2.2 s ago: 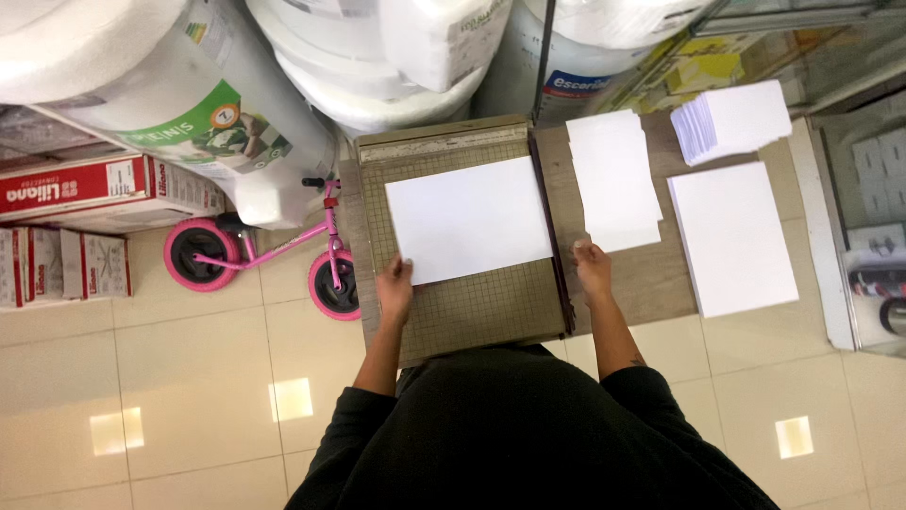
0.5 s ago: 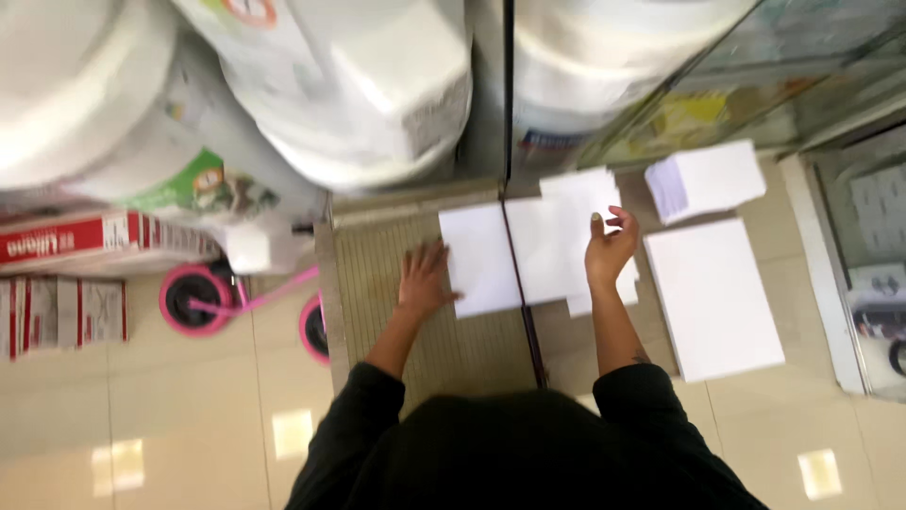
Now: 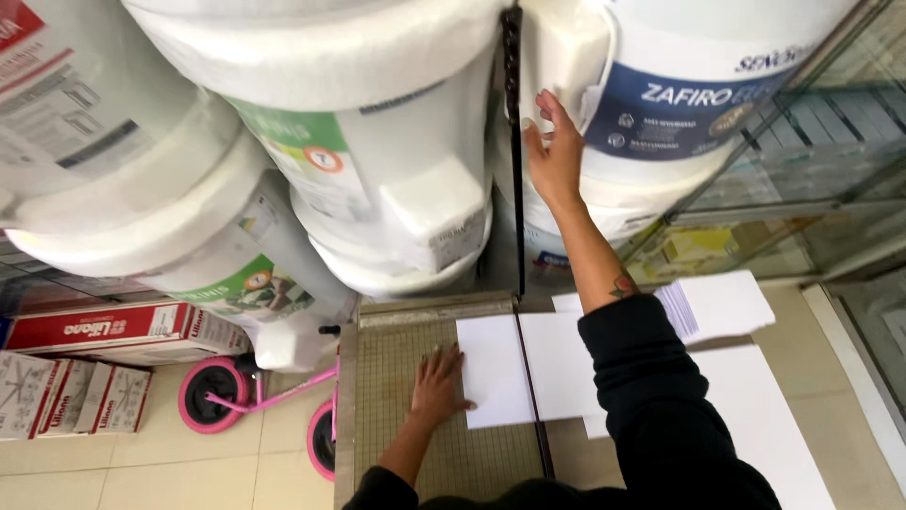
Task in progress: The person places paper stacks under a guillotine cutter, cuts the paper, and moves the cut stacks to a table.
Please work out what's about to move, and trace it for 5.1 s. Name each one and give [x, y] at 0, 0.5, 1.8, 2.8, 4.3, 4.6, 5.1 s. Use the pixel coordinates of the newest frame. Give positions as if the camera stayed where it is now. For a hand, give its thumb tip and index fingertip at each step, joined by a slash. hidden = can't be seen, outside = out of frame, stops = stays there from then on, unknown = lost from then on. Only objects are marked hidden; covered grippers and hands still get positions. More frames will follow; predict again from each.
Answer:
black guillotine blade arm: [515, 142] [523, 187] [559, 451] [534, 245] [513, 225] stops
thin stack of white paper: [527, 368] [527, 368] [527, 368] [527, 368] [592, 381] stops
left hand: [473, 405]/[462, 352] [475, 404]/[463, 351] [484, 422]/[470, 369] [484, 417]/[471, 366] [614, 395]/[565, 356] [610, 393]/[562, 354] [604, 399]/[554, 358]
right hand: [530, 123]/[543, 91] [496, 121]/[557, 56] outside [512, 209]/[531, 164] [604, 360]/[622, 355] [605, 360]/[629, 347] [604, 357]/[625, 343]

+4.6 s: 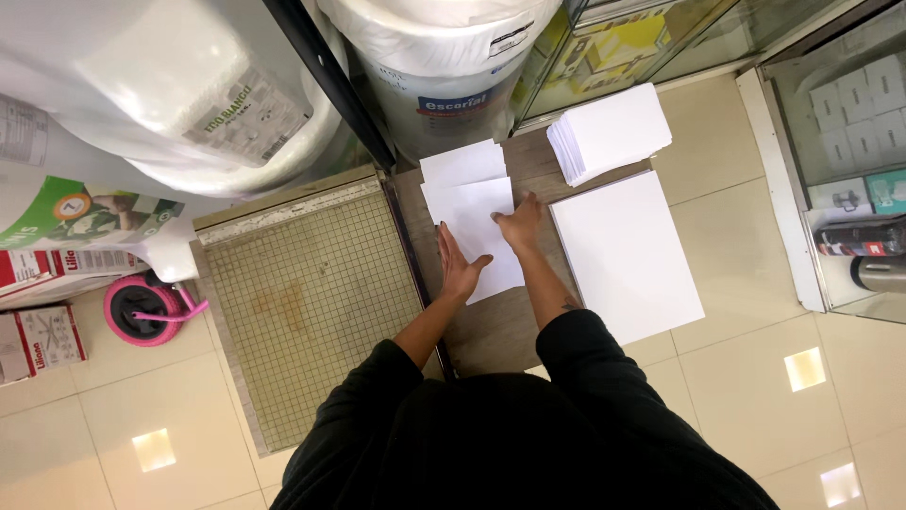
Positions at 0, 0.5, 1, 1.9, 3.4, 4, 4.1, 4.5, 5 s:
pile of white half-sheets: [470, 214] [469, 217] [471, 217] [489, 210] [505, 219] [500, 221] [501, 216] [487, 200] [480, 216]
left hand: [493, 254]/[442, 220] [489, 261]/[436, 226] [484, 259]/[436, 225] [477, 221]/[442, 192] [476, 227]/[465, 200] [472, 236]/[465, 216] [470, 238]/[465, 219] [473, 239]/[446, 219] [474, 256]/[446, 227]
right hand: [495, 215]/[522, 194] [490, 214]/[514, 191] [491, 214]/[508, 192] [512, 217]/[519, 199] [517, 221]/[532, 190] [522, 219]/[528, 206] [522, 222]/[528, 208] [517, 230]/[529, 207] [611, 284]/[648, 283]

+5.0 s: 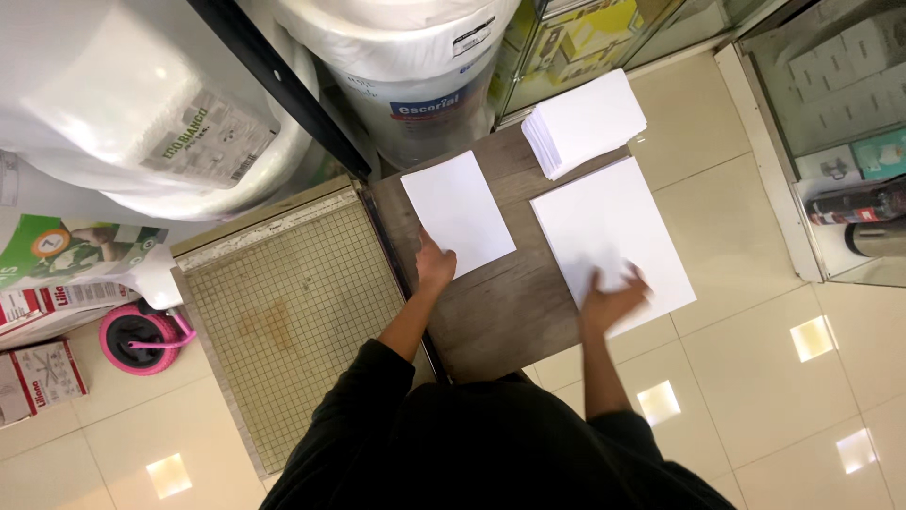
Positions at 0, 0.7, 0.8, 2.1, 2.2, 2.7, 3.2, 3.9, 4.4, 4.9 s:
black guillotine blade arm: [276, 78] [276, 78] [276, 78] [276, 78] [276, 78] [276, 78] [276, 78] [276, 78] [276, 78] outside
thin stack of white paper: [613, 248] [618, 252] [620, 251] [284, 347] [279, 338] [318, 275] [358, 257] [362, 256] [281, 313] [281, 313]
left hand: [454, 254]/[423, 228] [463, 252]/[425, 232] [465, 253]/[427, 235] [214, 397]/[232, 385] [219, 393]/[230, 377] [277, 342]/[281, 328] [308, 309]/[279, 268] [322, 309]/[296, 263] [310, 311]/[285, 264] [309, 308]/[280, 258]
right hand: [594, 272]/[631, 267] [633, 310]/[661, 323] [642, 314]/[659, 327] [415, 328]/[422, 316] [420, 323]/[430, 315] [420, 273]/[434, 268] [467, 257]/[473, 253] [477, 246]/[480, 240] [327, 80]/[312, 53] outside

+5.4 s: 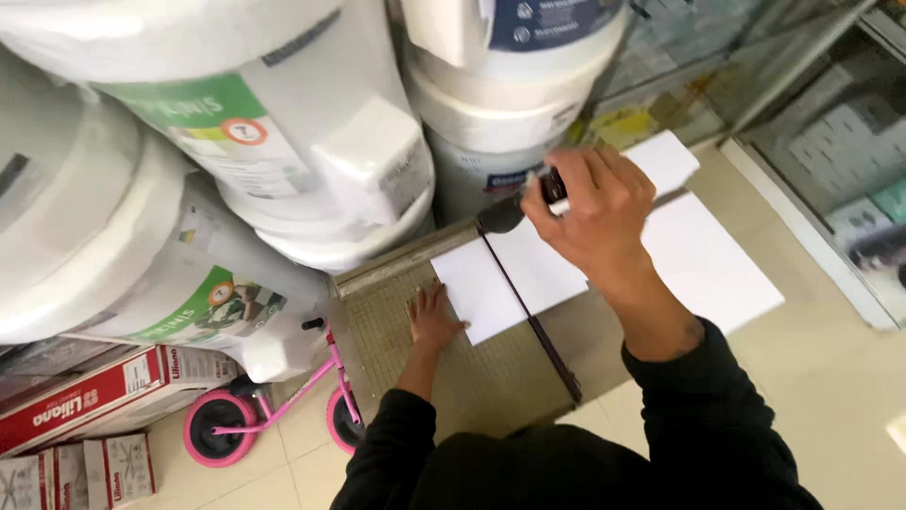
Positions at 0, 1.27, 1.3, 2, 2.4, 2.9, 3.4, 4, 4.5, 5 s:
black guillotine blade arm: [527, 203] [487, 167] [480, 163] [475, 115] stops
thin stack of white paper: [510, 279] [510, 279] [510, 279] [510, 279] [530, 262] [551, 242] [569, 231] hidden hidden hidden
left hand: [466, 322]/[442, 285] [468, 328]/[443, 290] [468, 328]/[444, 290] [481, 325]/[454, 285] [519, 299]/[492, 265] [563, 270]/[517, 261] [564, 256]/[522, 248] [547, 260]/[525, 244] [542, 293]/[539, 282] [545, 300]/[544, 286]
right hand: [537, 177]/[547, 160] [485, 137]/[482, 121] [474, 124]/[468, 106] [500, 209]/[509, 185] [549, 277]/[554, 260] [577, 252]/[594, 234] [578, 264]/[588, 231] [638, 258]/[662, 236] [719, 318]/[745, 332] [732, 319]/[748, 330]

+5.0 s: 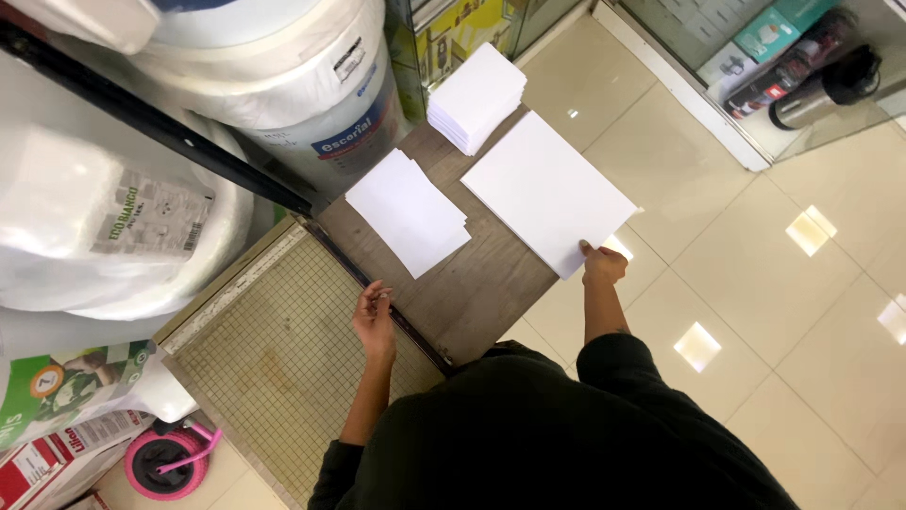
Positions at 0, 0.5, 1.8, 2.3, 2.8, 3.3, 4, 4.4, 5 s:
thin stack of white paper: [549, 194] [551, 196] [533, 229] [351, 350] [278, 404] [309, 321] [322, 290] [319, 293] [311, 299]
left hand: [383, 295]/[379, 280] [396, 295]/[394, 281] [359, 327]/[367, 315] [261, 412]/[281, 396] [259, 461]/[241, 455] [291, 389]/[275, 376] [321, 357]/[284, 323] stops
right hand: [584, 243]/[600, 249] [588, 250]/[602, 249] [572, 277]/[576, 275] [443, 321]/[448, 318] [400, 322]/[406, 312] [412, 282]/[415, 273] [427, 259]/[432, 252] stops

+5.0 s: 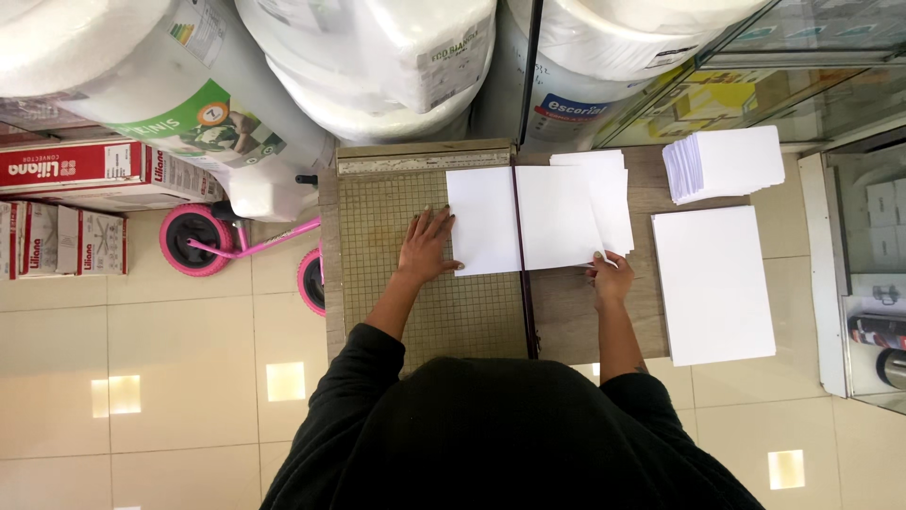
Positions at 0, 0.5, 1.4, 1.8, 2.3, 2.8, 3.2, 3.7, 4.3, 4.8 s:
black guillotine blade arm: [531, 68] [531, 68] outside [604, 134] [572, 316] [551, 306] [587, 234] [556, 60] [533, 48] [533, 48]
thin stack of white paper: [524, 220] [519, 234] [519, 234] [519, 234] [519, 234] [519, 234] [519, 234] [519, 234] [517, 236] [571, 211]
left hand: [462, 267]/[454, 218] [464, 262]/[457, 215] [461, 263]/[452, 211] [465, 265]/[457, 216] [469, 274]/[462, 223] [468, 274]/[460, 223] [465, 272]/[458, 222] [475, 272]/[466, 222] [500, 280]/[492, 223] [581, 246]/[554, 205]
right hand: [596, 253]/[602, 252] [631, 177]/[642, 172] outside [642, 100]/[667, 96] [591, 450]/[598, 442] [562, 448]/[573, 442] [587, 254]/[630, 232] [556, 40]/outside [542, 240]/[556, 228] [607, 219]/[623, 210]

